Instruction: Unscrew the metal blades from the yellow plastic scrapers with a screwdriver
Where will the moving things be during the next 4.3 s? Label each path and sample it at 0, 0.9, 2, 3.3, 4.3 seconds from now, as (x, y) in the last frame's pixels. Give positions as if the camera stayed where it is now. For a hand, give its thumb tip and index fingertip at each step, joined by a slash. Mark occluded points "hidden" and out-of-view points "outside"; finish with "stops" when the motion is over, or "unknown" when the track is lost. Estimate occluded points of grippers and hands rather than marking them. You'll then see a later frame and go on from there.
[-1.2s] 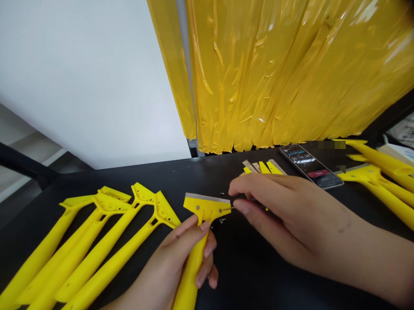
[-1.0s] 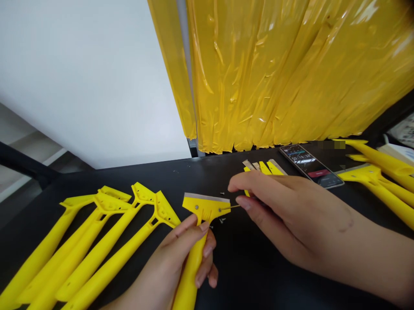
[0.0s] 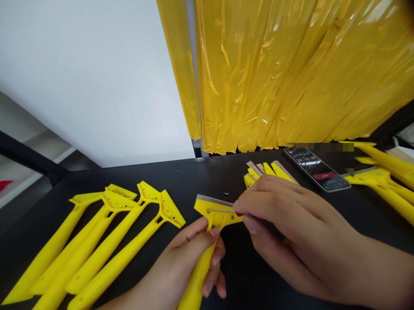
small red-handled screwdriver: (241, 213) (238, 215) (250, 204) stops
yellow plastic scraper: (204, 257) (204, 259) (211, 260) stops
left hand: (219, 223)/(219, 249) (218, 223)/(220, 245) (229, 231)/(234, 230) (227, 235)/(235, 246) (226, 230)/(237, 241)
right hand: (253, 225)/(236, 220) (253, 231)/(233, 222) (253, 209)/(234, 195) (253, 212)/(229, 195) (252, 210)/(228, 196)

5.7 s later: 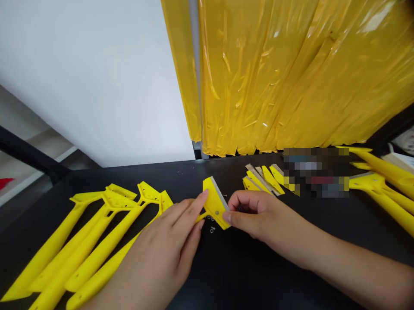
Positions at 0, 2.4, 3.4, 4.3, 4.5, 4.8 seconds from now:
small red-handled screwdriver: (242, 208) hidden (264, 222) (259, 210) stops
yellow plastic scraper: (189, 228) (107, 246) stops
yellow plastic scraper: (391, 207) hidden (199, 259) (202, 254) stops
left hand: (203, 226)/(209, 194) (188, 239)/(190, 199) (214, 221)/(216, 247) (216, 219)/(214, 246) (216, 219)/(214, 245) (216, 219)/(214, 242)

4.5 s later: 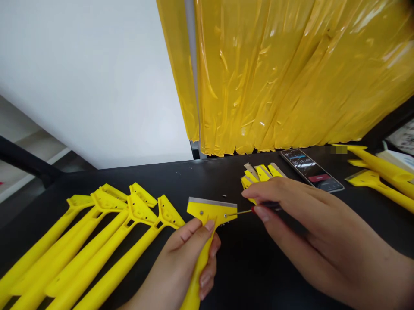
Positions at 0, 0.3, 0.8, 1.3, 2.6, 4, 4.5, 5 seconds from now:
right hand: (263, 217)/(244, 200) (262, 214)/(248, 201) (265, 216)/(244, 205) (268, 216)/(252, 207) (263, 220)/(246, 210) (264, 221)/(243, 203) (262, 216)/(239, 200) (263, 213)/(243, 202)

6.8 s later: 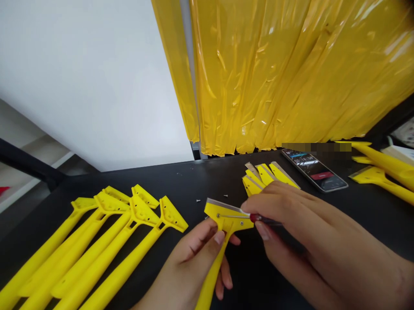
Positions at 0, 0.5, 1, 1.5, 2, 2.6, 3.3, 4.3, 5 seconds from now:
small red-handled screwdriver: (255, 218) (256, 218) (255, 218) (253, 214) (253, 213) (253, 217) (251, 215) (246, 213) (272, 182)
yellow plastic scraper: (214, 263) (215, 262) (213, 262) (212, 262) (212, 262) (211, 262) (210, 262) (188, 237) (187, 236)
yellow blade cover plate: hidden hidden hidden hidden hidden hidden hidden (223, 207) (251, 181)
metal scraper blade: (227, 207) (229, 207) (229, 206) (227, 205) (228, 205) (228, 205) (226, 205) hidden (237, 226)
left hand: (226, 228)/(235, 240) (231, 226)/(238, 232) (227, 228)/(235, 236) (226, 227)/(234, 236) (228, 227)/(235, 238) (227, 227)/(236, 241) (225, 227)/(235, 245) (204, 235)/(209, 209) (206, 229)/(209, 208)
right hand: (265, 226)/(242, 222) (269, 221)/(254, 223) (265, 223)/(247, 221) (265, 222)/(251, 226) (264, 220)/(248, 220) (266, 222)/(244, 219) (265, 225)/(241, 221) (225, 228)/(240, 227) (261, 187)/(265, 194)

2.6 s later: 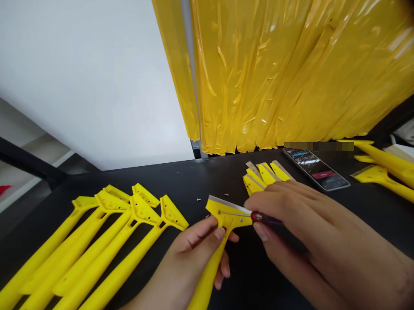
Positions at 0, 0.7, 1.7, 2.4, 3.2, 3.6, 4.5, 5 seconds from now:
small red-handled screwdriver: (255, 216) (252, 214) (247, 212) (273, 181) (247, 220) (271, 176) (273, 193) (275, 201)
yellow plastic scraper: (212, 261) (211, 261) (188, 235) (188, 234) (182, 230) (174, 227) (179, 232) (180, 232)
yellow blade cover plate: hidden hidden (225, 203) (252, 179) (269, 182) stops
metal scraper blade: (228, 204) (227, 204) hidden (237, 225) (231, 223) (237, 177) (239, 209) (232, 189)
left hand: (228, 226)/(237, 240) (226, 226)/(236, 244) (205, 233)/(209, 208) (206, 228)/(210, 207) (201, 221)/(204, 201) (197, 220)/(198, 195) (198, 220)/(201, 201) (198, 222)/(202, 195)
right hand: (267, 221)/(246, 218) (266, 224)/(242, 220) (226, 227)/(241, 225) (262, 186)/(266, 192) (241, 228)/(242, 226) (260, 194)/(268, 201) (262, 210)/(269, 216) (262, 206)/(262, 209)

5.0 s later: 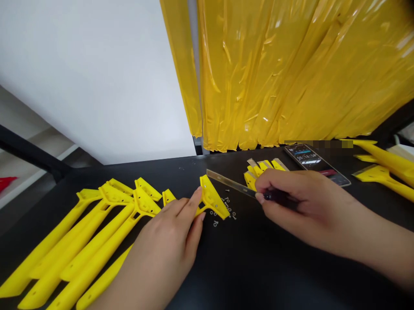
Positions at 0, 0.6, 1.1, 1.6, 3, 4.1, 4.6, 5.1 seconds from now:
small red-handled screwdriver: (275, 196) (294, 162) (251, 227) (246, 226) (257, 218) hidden hidden (403, 147)
yellow plastic scraper: (181, 224) (184, 228) (186, 230) (181, 224) (161, 212) (157, 217) (154, 214) (155, 220)
metal scraper blade: (233, 184) (282, 166) (283, 167) (283, 167) (283, 167) hidden hidden hidden
left hand: (199, 215)/(203, 190) (201, 221)/(209, 194) (202, 222)/(212, 191) (199, 218)/(206, 187) (181, 199)/(183, 182) (170, 206)/(178, 188) (167, 204)/(174, 187) (175, 211)/(181, 192)
right hand: (262, 201)/(262, 203) (286, 170)/(296, 177) (251, 226)/(226, 219) (247, 227)/(217, 213) (247, 219)/(233, 215) unknown

